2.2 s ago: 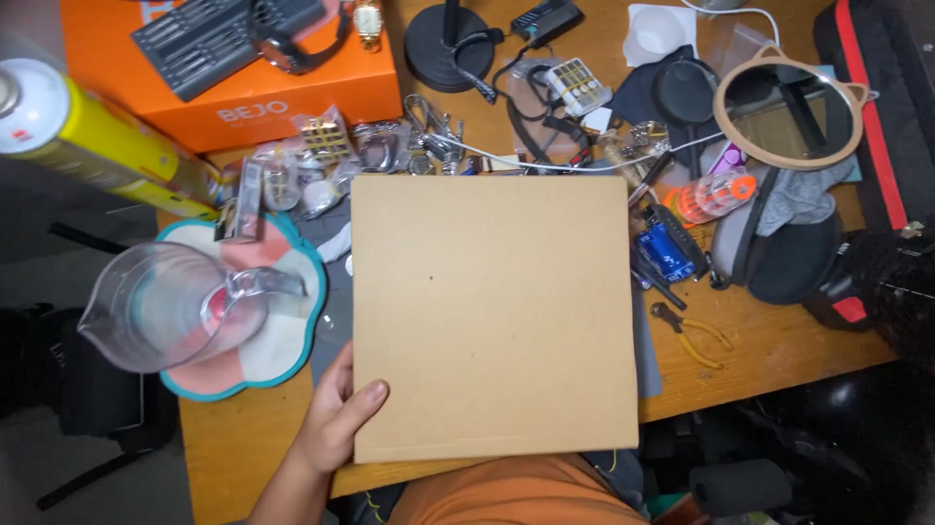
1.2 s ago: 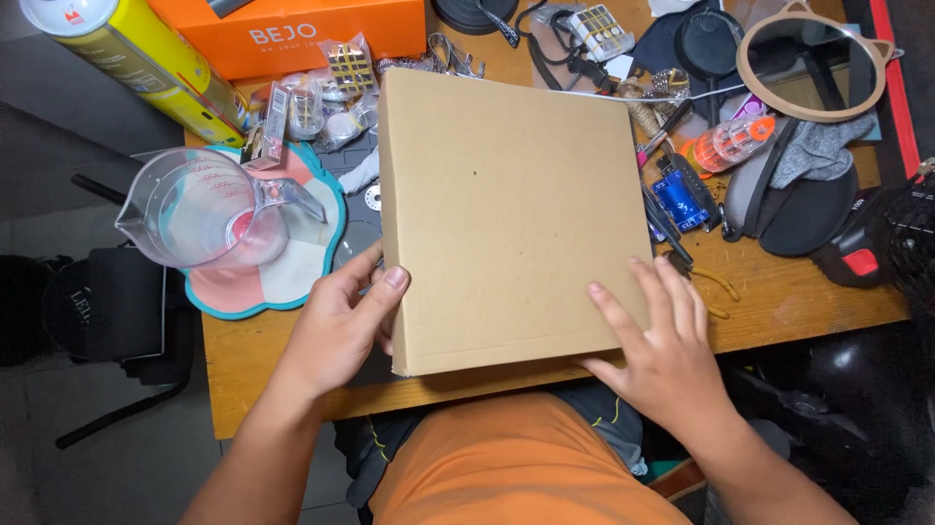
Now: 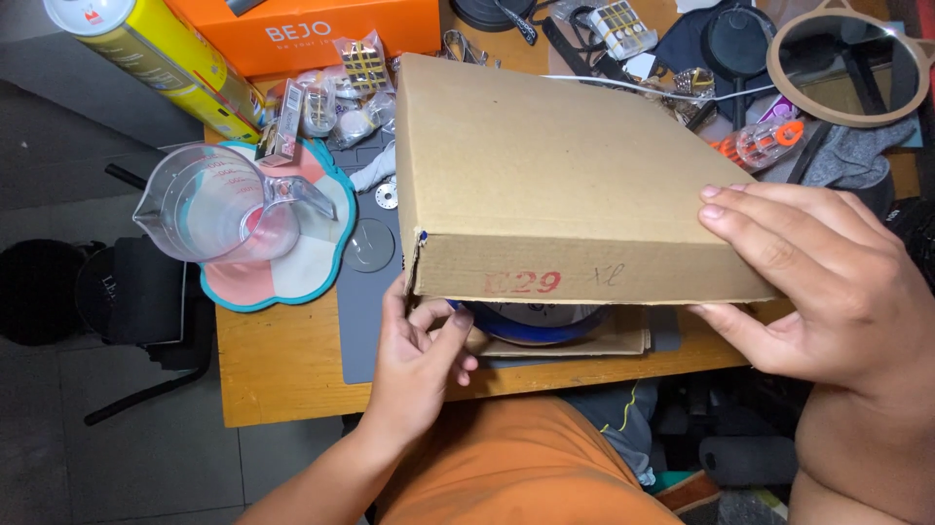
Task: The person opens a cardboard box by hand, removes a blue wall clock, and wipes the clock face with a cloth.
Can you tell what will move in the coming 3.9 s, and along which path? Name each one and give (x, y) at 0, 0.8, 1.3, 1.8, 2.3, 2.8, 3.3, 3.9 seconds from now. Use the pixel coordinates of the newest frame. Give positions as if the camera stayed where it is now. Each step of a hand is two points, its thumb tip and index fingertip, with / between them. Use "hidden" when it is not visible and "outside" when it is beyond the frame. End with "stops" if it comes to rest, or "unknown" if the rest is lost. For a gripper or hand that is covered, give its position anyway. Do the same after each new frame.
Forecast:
flat cardboard box: (562, 190) (562, 194) (538, 198) (547, 251) (526, 328) (530, 309) (531, 314) (534, 323)
blue wall clock: (533, 318) (495, 339) (374, 319) (245, 298) (491, 110) (542, 39) (562, 73) (563, 86)
left hand: (464, 317)/(425, 281) (397, 391)/(410, 356) unknown
right hand: (688, 289)/(705, 208) (695, 287)/(712, 209) (627, 333)/(646, 285) (578, 389)/(577, 366) (578, 413)/(574, 374) (618, 374)/(583, 356) (589, 385)/(566, 372) (616, 389)/(585, 378)

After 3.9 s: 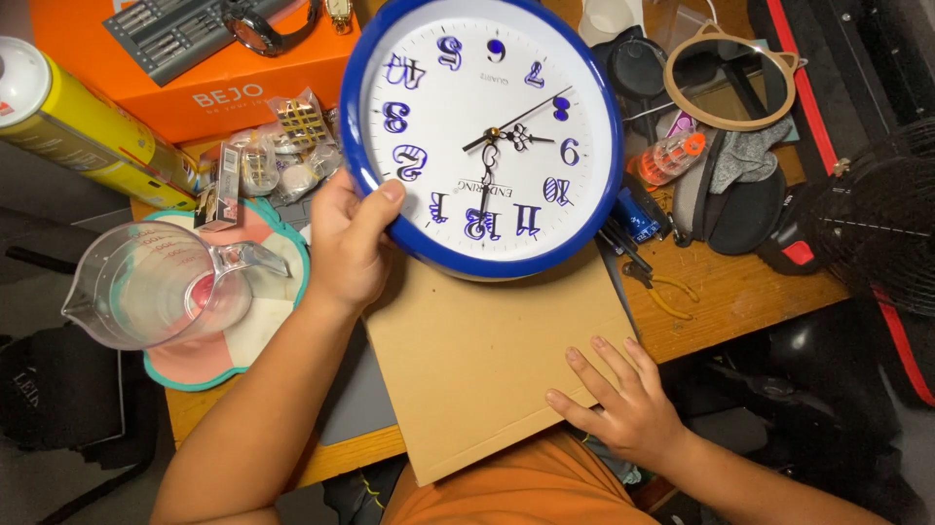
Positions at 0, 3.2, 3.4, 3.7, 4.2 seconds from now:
blue wall clock: (485, 137) (561, 219) (565, 156) (601, 306) (587, 231)
left hand: (394, 184)/(393, 181) (484, 265)/(484, 254) (482, 260)/(478, 230) (430, 312)/(488, 289) (496, 367)/(485, 314)

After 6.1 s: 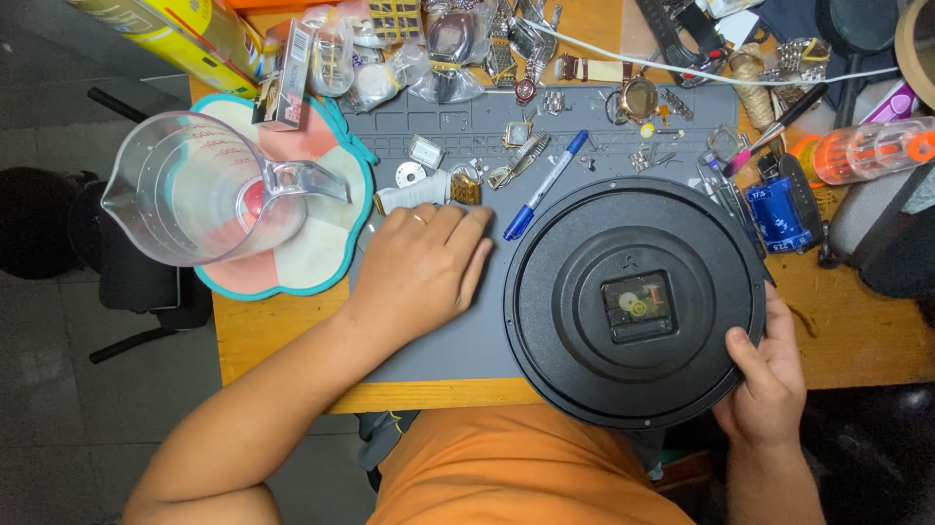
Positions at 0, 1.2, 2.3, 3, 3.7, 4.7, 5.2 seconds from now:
blue wall clock: (636, 303) (631, 303) (595, 293) (563, 278) (551, 287) stops
blue marker pen: (546, 184) (544, 176) (494, 91) stops
gold watch with white-wrapped band: (427, 193) (414, 194) hidden (406, 183) stops
small round white watch dial: (411, 174) (411, 174) (382, 164) (390, 171) stops
small rectangular silver watch case: (425, 152) (425, 152) (395, 139) (404, 145) stops
silver bangle watch: (519, 157) (519, 157) (476, 120) (465, 141) stops
left hand: (487, 238)/(483, 212) (475, 271)/(526, 232) (484, 177)/(488, 158) (504, 284)/(484, 237) (583, 286)/(579, 250) (593, 300)/(608, 262) (593, 288)/(610, 259)
right hand: (737, 332)/(758, 281) (729, 337)/(734, 305) (668, 355)/(695, 307) (629, 346)/(656, 270) (751, 264)/(753, 249) (770, 164)/(759, 137) (741, 194)/(743, 178)

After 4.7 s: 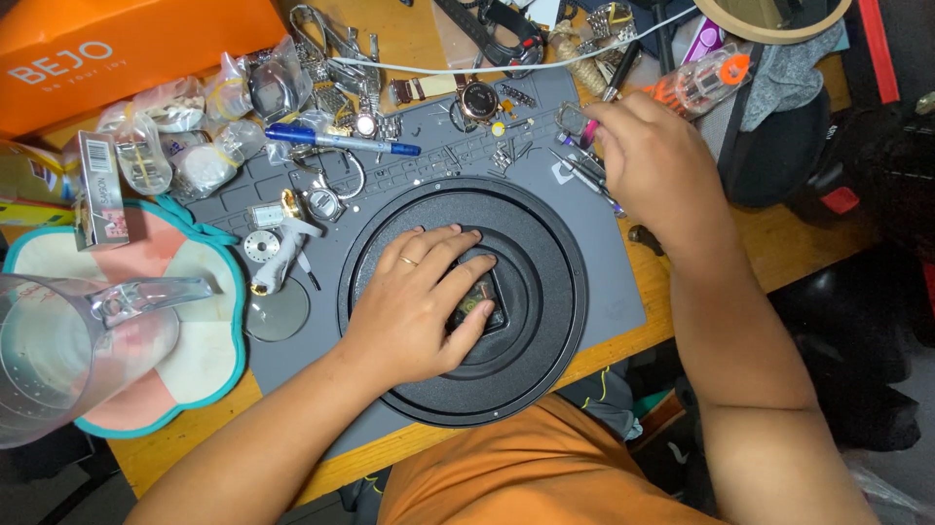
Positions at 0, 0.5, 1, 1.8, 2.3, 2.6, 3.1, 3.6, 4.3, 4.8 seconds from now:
round rose-gold watch: (478, 101) (478, 101) (478, 101) (478, 101) (478, 101) (478, 101) (443, 86) (447, 93) stops
left hand: (488, 302)/(491, 262) (483, 291)/(491, 259) (479, 294)/(488, 261) stops
right hand: (605, 126)/(589, 105) (594, 159)/(590, 144) (590, 168)/(586, 154) (587, 130)/(587, 126) (545, 123)/(547, 116) (529, 123)/(534, 95) (507, 113)/(474, 79) (496, 102)/(481, 79) (497, 109)/(498, 100) (479, 128)/(457, 118)

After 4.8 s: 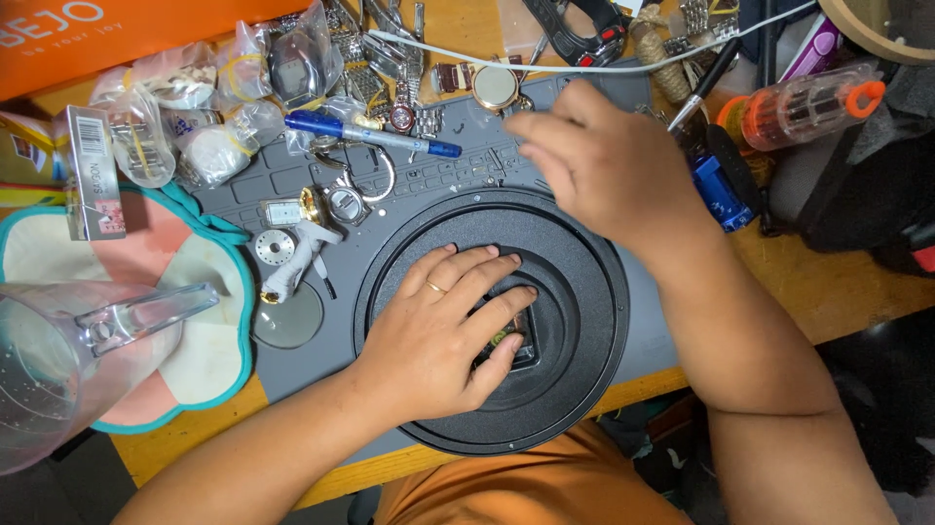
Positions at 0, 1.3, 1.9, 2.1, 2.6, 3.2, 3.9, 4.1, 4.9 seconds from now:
left hand: (515, 335)/(527, 294) (527, 341)/(539, 302) (539, 336)/(549, 297) (539, 335)/(549, 299) (533, 333)/(544, 294) (526, 332)/(540, 290) (516, 345)/(535, 299) (517, 345)/(537, 302) (423, 149)/(416, 151)
right hand: (536, 143)/(511, 127) (606, 126)/(578, 111) (586, 184)/(562, 173) (593, 154)/(580, 157) (600, 216)/(546, 192) (600, 226)/(540, 191) (623, 167)/(637, 138) (638, 156)/(649, 138) (703, 169)/(680, 101)

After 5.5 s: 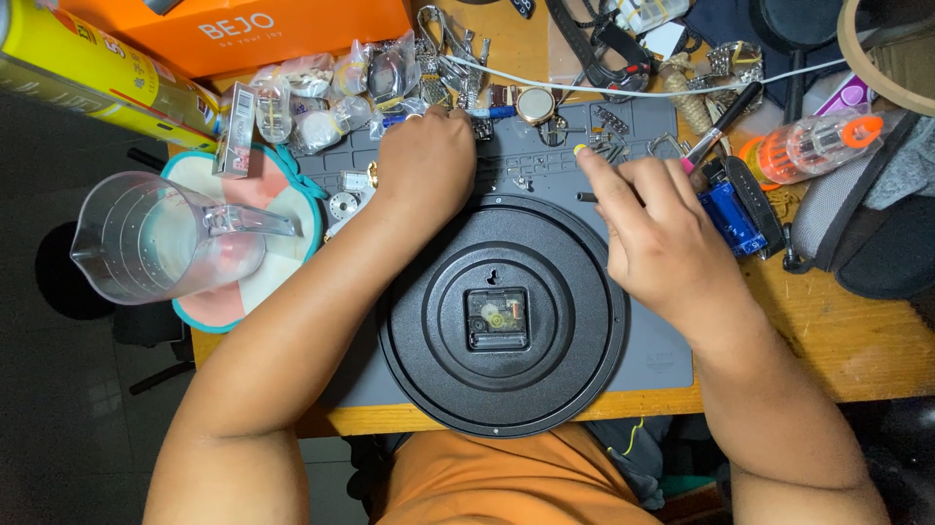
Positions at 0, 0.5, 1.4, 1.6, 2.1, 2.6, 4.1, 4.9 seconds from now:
dark gray precision screwdriver: (614, 200) (605, 184) (584, 193) (579, 197) (615, 198) (576, 154) (537, 166) (554, 170)
left hand: (442, 147)/(448, 143) (478, 155)/(468, 148) (523, 189)/(536, 180) (522, 195)/(538, 188) (464, 190)/(473, 145) (456, 189)/(483, 141) (514, 194)/(524, 185) (515, 193)/(526, 184)
right hand: (612, 200)/(584, 155) (613, 200)/(598, 153) (597, 198)/(582, 183) (594, 203)/(571, 180) (648, 218)/(613, 207) (551, 154)/(544, 152) (526, 176)/(533, 138) (534, 176)/(546, 139)

